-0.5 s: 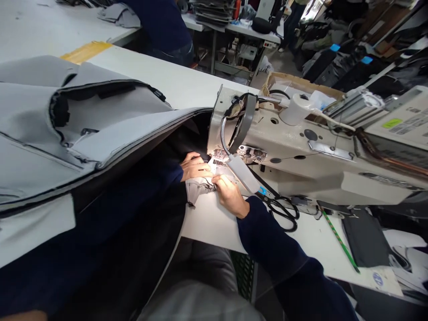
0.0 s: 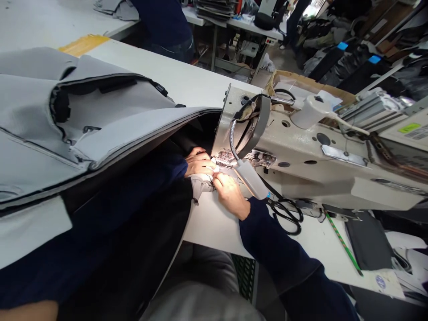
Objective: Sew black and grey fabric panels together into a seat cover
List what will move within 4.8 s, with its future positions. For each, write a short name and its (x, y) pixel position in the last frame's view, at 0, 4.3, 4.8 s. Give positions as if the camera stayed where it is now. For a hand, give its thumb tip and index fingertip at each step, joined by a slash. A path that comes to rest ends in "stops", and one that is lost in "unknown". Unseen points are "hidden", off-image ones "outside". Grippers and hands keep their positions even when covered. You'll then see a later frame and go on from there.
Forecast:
grey and black seat cover: (97, 147) hidden (32, 250)
right hand: (221, 186)/(210, 181) (138, 295)/(133, 265) (211, 277)/(178, 264)

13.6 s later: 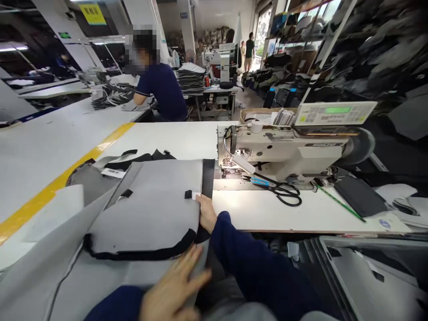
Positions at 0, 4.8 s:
grey and black seat cover: (84, 241) (145, 218)
grey fabric panel with black trim: (150, 208) (189, 186)
left hand: (193, 295)/(203, 260) (215, 176)/(216, 172)

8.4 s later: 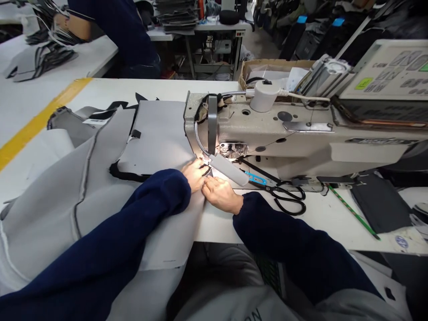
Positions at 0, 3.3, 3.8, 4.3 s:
grey and black seat cover: (104, 196) (96, 223) (131, 166) (138, 179)
left hand: (206, 174)/(208, 169) (187, 201)/(184, 212) (187, 195)/(196, 182) (139, 164)/(128, 169)

